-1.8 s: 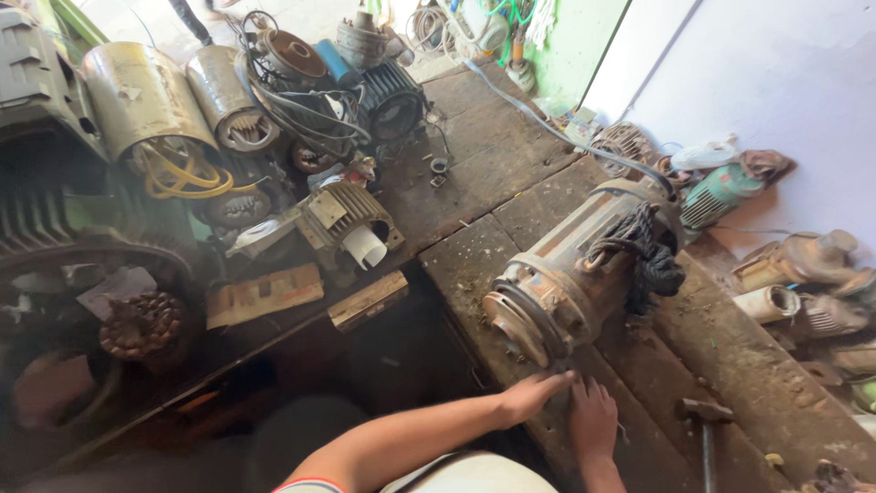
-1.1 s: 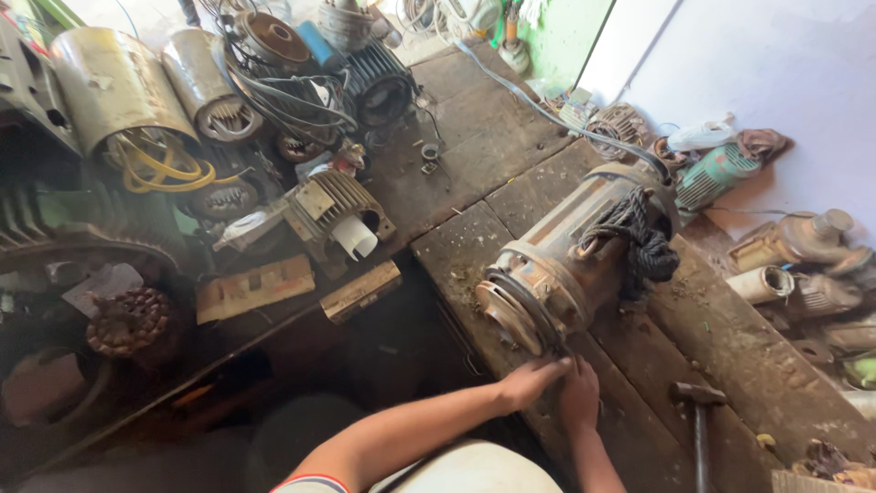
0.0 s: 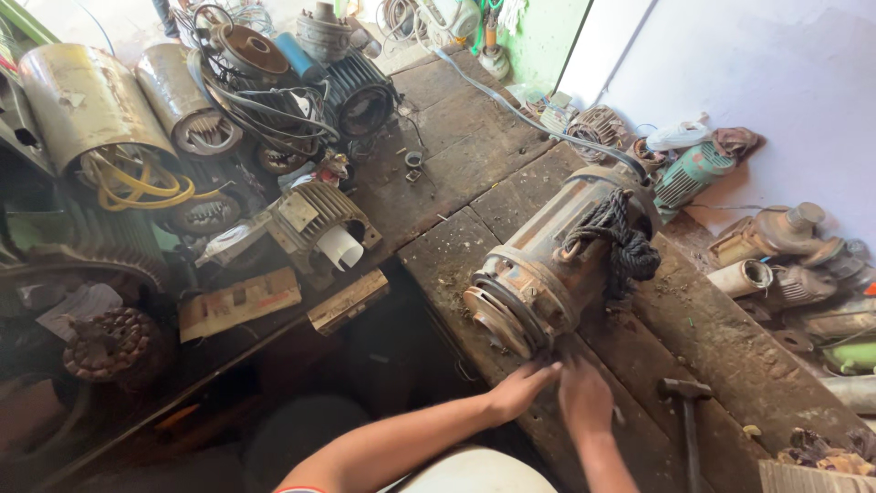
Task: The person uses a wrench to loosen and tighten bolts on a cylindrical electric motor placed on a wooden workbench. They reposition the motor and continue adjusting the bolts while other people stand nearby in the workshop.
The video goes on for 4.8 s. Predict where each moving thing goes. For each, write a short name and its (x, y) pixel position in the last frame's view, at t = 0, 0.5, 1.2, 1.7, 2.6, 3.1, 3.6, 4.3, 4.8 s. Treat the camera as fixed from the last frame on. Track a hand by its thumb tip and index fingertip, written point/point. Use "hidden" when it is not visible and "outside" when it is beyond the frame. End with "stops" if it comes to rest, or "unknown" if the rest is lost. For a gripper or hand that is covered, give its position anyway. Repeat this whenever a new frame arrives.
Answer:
small metal wrench: (593, 388) (587, 387) (579, 385) (588, 382) (572, 396) (568, 396) hidden hidden (568, 390)
left hand: (554, 367)/(563, 372) (556, 364)/(562, 367) (551, 358)/(560, 360) (550, 361)/(558, 366) (547, 372)/(548, 388) (542, 379)/(552, 389) (539, 372)/(545, 378) (538, 371)/(543, 377) (539, 371)/(544, 389)
right hand: (568, 370)/(569, 357) (560, 371)/(557, 361) (555, 369)/(555, 355) (559, 369)/(558, 364) (544, 377)/(548, 379) (546, 390)/(549, 367) (535, 377)/(541, 365) (537, 380)/(540, 365) (542, 374)/(542, 380)

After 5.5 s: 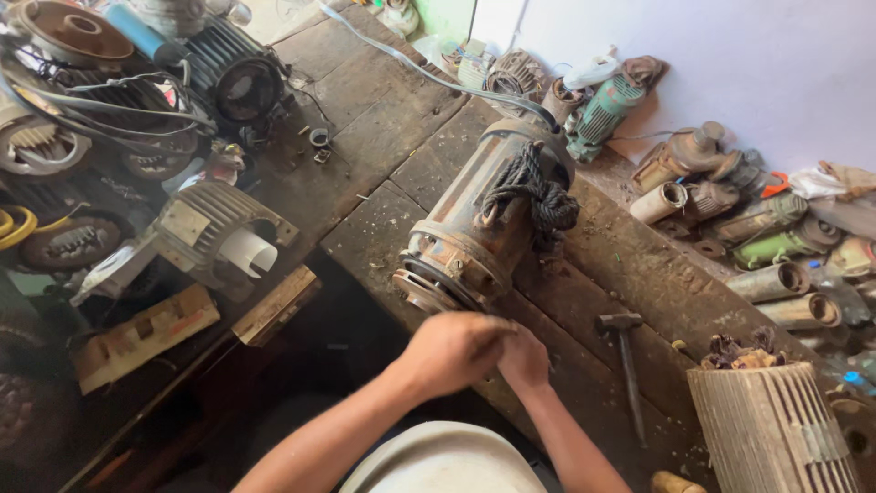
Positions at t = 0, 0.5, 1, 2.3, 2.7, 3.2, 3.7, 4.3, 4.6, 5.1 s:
large gray cylindrical pump motor with rope: (490, 222) (488, 211) (494, 208) (496, 203) (497, 204) (498, 199) (494, 211) (499, 216) (497, 204) (504, 196)
small metal wrench: (527, 342) (520, 341) (514, 328) (546, 330) (548, 331) (525, 319) (539, 334) (534, 342) (532, 336) (528, 328)
left hand: (496, 354)/(505, 333) (465, 227)/(451, 197) (481, 222)/(462, 194) (488, 218)/(471, 195) (486, 221)/(471, 197) (481, 222)/(468, 196) (478, 226)/(464, 200) (479, 228)/(464, 203) (481, 225)/(464, 197) (486, 217)/(469, 187)
right hand: (499, 337)/(499, 324) (498, 333)/(496, 314) (507, 330)/(514, 309) (523, 327)/(523, 306) (523, 320)/(523, 304) (509, 327)/(515, 322) (518, 330)/(515, 312) (508, 325)/(505, 312) (521, 336)/(525, 338) (506, 312)/(506, 299)

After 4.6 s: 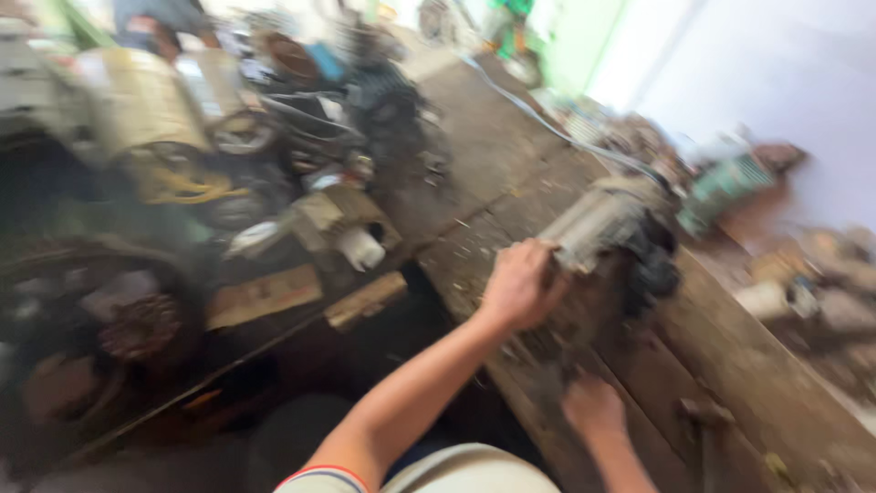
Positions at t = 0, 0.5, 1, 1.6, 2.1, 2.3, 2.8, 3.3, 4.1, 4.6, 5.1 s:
large gray cylindrical pump motor with rope: (589, 267) (597, 261) (594, 274) (593, 277) (592, 271) (592, 267) (591, 276) (591, 281) (584, 274) (589, 275) (583, 287)
small metal wrench: (591, 410) (588, 399) (586, 390) (593, 408) (595, 389) (585, 393) (582, 398) (609, 400) hidden hidden hidden
right hand: (577, 406)/(581, 409) (568, 376)/(571, 363) (572, 387)/(576, 368) (563, 397)/(569, 375) (576, 402)/(577, 383) (571, 400)/(573, 389) (563, 398)/(571, 377) (577, 388)/(579, 380) (577, 407)/(574, 392) (558, 405)/(564, 391) (566, 403)/(570, 376)

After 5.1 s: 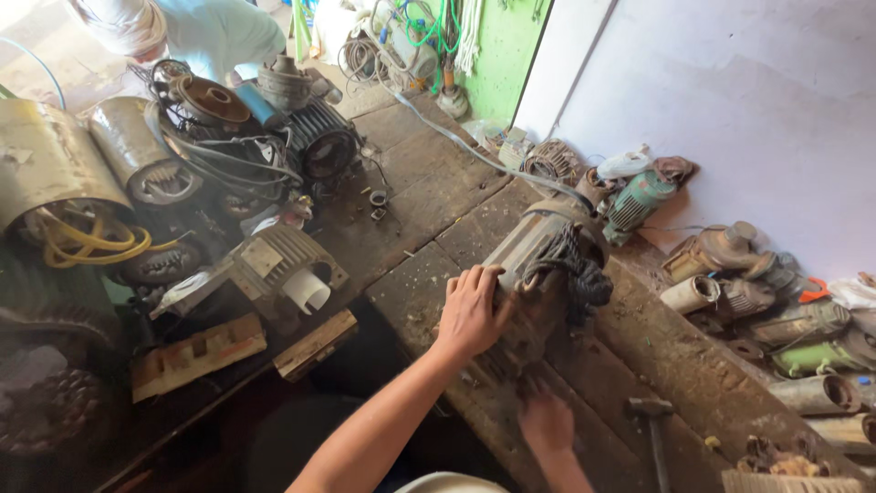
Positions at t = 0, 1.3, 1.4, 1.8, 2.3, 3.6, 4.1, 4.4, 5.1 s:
large gray cylindrical pump motor with rope: (528, 288) (536, 266) (538, 261) (547, 259) (547, 263) (538, 289) stops
small metal wrench: hidden hidden hidden hidden hidden (557, 420) (536, 403) (529, 412) (538, 420)
left hand: (514, 296)/(500, 268) (523, 289)/(509, 261) (525, 287)/(510, 259) (529, 286)/(517, 259) (527, 284)/(515, 252) (514, 298)/(504, 271) stops
right hand: (526, 403)/(525, 376) (530, 391)/(531, 375) (528, 380)/(535, 370) (530, 376)/(539, 375) (532, 381)/(534, 368) (528, 402)/(530, 384) (537, 415)/(537, 407) (527, 421)/(530, 416) (519, 409)/(525, 389)

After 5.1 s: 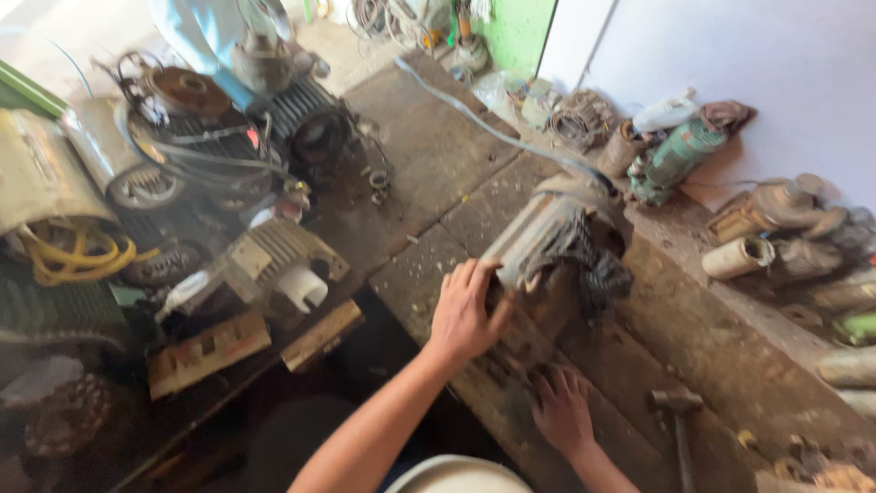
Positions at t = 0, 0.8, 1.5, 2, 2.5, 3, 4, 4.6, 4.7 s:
large gray cylindrical pump motor with rope: (542, 277) (539, 298) (535, 295) (540, 283) (546, 283) (535, 307) (530, 304) (533, 286) (534, 285)
small metal wrench: (551, 408) (561, 421) (548, 390) (536, 397) hidden hidden (525, 408) stops
left hand: (509, 300)/(498, 265) (507, 306)/(500, 274) (507, 308)/(497, 276) (508, 305)/(498, 271) (510, 306)/(502, 271) (504, 316)/(494, 282) (496, 313)/(487, 282) (500, 308)/(491, 272) (499, 308)/(491, 272)
right hand: (532, 394)/(539, 374) (538, 401)/(537, 385) (539, 404)/(534, 390) (533, 410)/(529, 398) (522, 399)/(525, 383) (526, 402)/(524, 391) (531, 421)/(537, 417) (526, 422)/(530, 408) (524, 421)/(530, 408)

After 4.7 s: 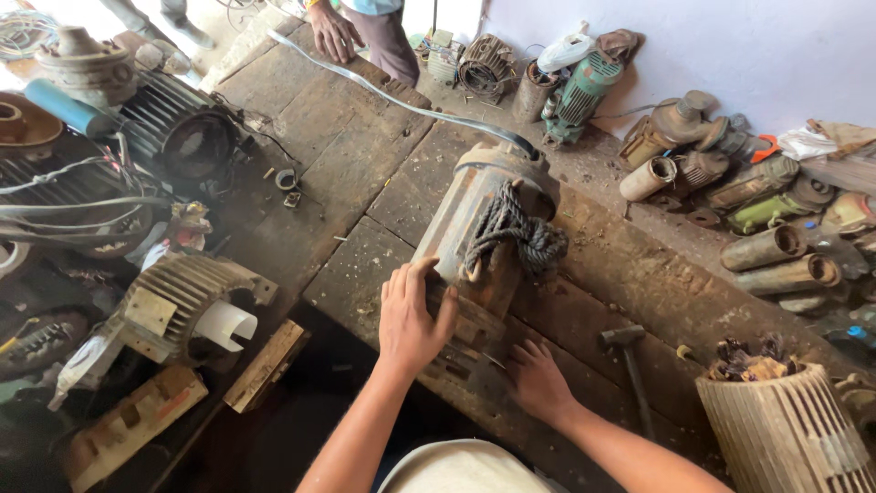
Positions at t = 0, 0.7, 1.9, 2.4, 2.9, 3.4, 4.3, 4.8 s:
large gray cylindrical pump motor with rope: (479, 257) (489, 260) (475, 284) (477, 288) (482, 290) (483, 283) (490, 280) (501, 277)
small metal wrench: (501, 366) hidden (505, 373) (536, 369) (530, 378) (520, 377) (508, 378) (510, 384)
left hand: (451, 291)/(433, 257) (453, 290)/(435, 254) (434, 389)/(423, 380) (479, 327)/(465, 297) (478, 324)/(461, 293) (477, 323)/(461, 293) (475, 315)/(456, 283) (471, 309)/(455, 276)
right hand: (505, 379)/(508, 365) (487, 367)/(501, 329) (510, 377)/(511, 366) (510, 374)/(505, 364) (506, 379)/(502, 365) (505, 379)/(500, 360) (494, 385)/(517, 389) (505, 385)/(520, 390)

